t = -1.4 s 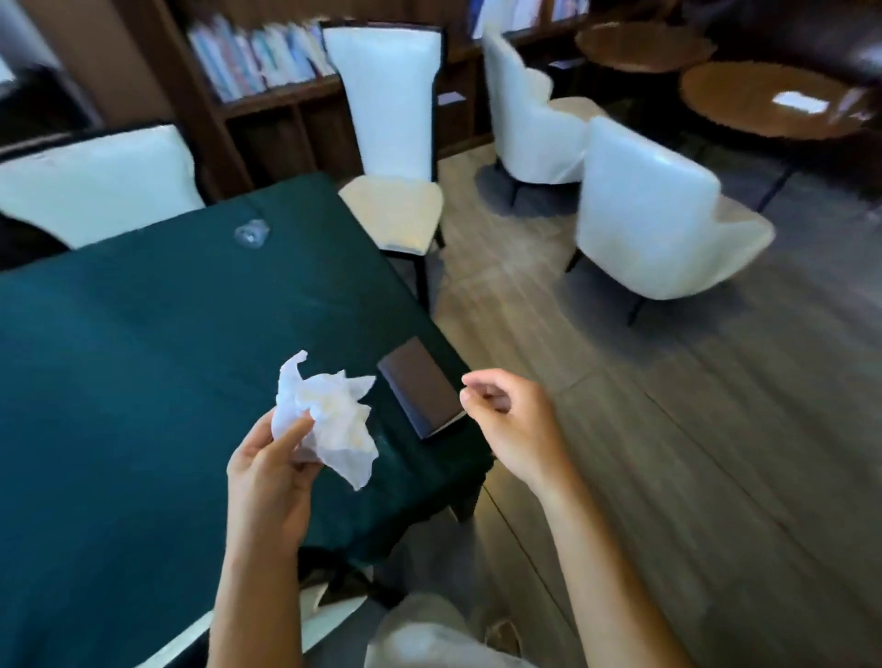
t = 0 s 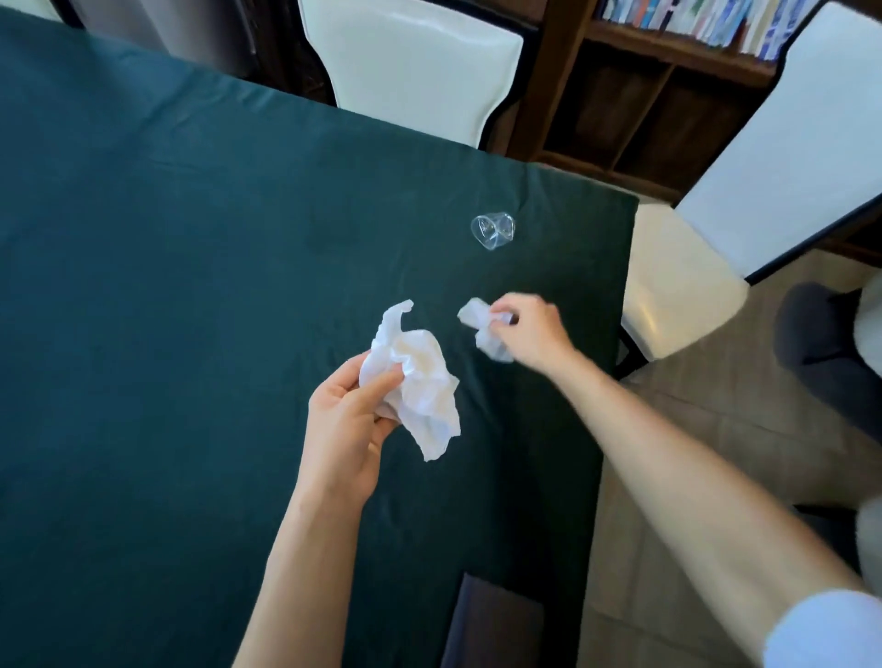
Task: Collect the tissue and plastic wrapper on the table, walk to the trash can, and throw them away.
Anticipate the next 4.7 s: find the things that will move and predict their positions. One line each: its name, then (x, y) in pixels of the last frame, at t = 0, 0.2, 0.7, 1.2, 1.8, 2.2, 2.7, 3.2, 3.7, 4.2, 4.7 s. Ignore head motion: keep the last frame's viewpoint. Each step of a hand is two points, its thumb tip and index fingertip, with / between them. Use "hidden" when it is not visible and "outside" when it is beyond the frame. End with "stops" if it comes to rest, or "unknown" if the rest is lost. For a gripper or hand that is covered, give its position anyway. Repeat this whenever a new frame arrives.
large crumpled white tissue: (416, 380) (456, 332) (461, 344) (450, 432) outside hidden hidden hidden hidden hidden hidden
small crumpled white tissue: (485, 328) (505, 235) (482, 231) (474, 321) outside hidden hidden hidden hidden hidden hidden
clear plastic wrapper: (492, 230) (492, 230) (480, 246) (466, 342) outside hidden hidden hidden hidden hidden hidden
left hand: (400, 373)/(409, 364) (442, 325)/(448, 315) (445, 339)/(450, 328) (430, 430)/(432, 413) outside unknown
right hand: (500, 325)/(488, 320) (518, 234)/(505, 234) (476, 224)/(491, 244) (482, 339)/(493, 334) outside unknown

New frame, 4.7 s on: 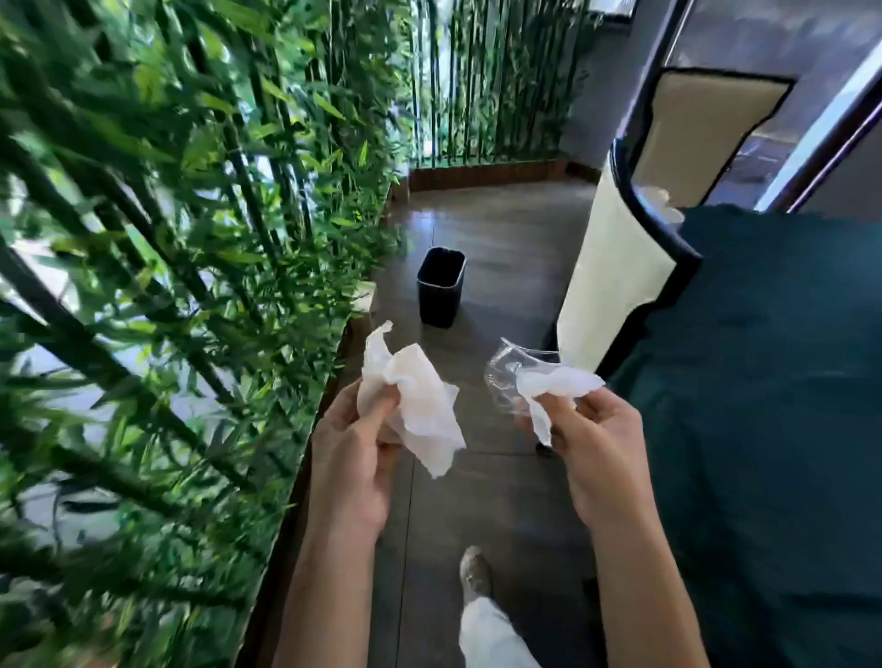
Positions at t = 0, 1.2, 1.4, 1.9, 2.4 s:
large crumpled white tissue: (415, 401) (423, 146) (414, 130) (427, 123) (448, 160)
small crumpled white tissue: (551, 388) (499, 136) (488, 123) (486, 118) (475, 163)
clear plastic wrapper: (511, 373) (481, 131) (472, 118) (472, 116) (464, 163)
left hand: (399, 387)/(400, 373) (416, 140)/(415, 133) (406, 125)/(406, 117) (419, 121)/(421, 112) (445, 157)/(445, 157)
right hand: (532, 391)/(530, 382) (493, 139)/(489, 136) (484, 128)/(481, 119) (478, 117)/(480, 118) (472, 167)/(471, 161)

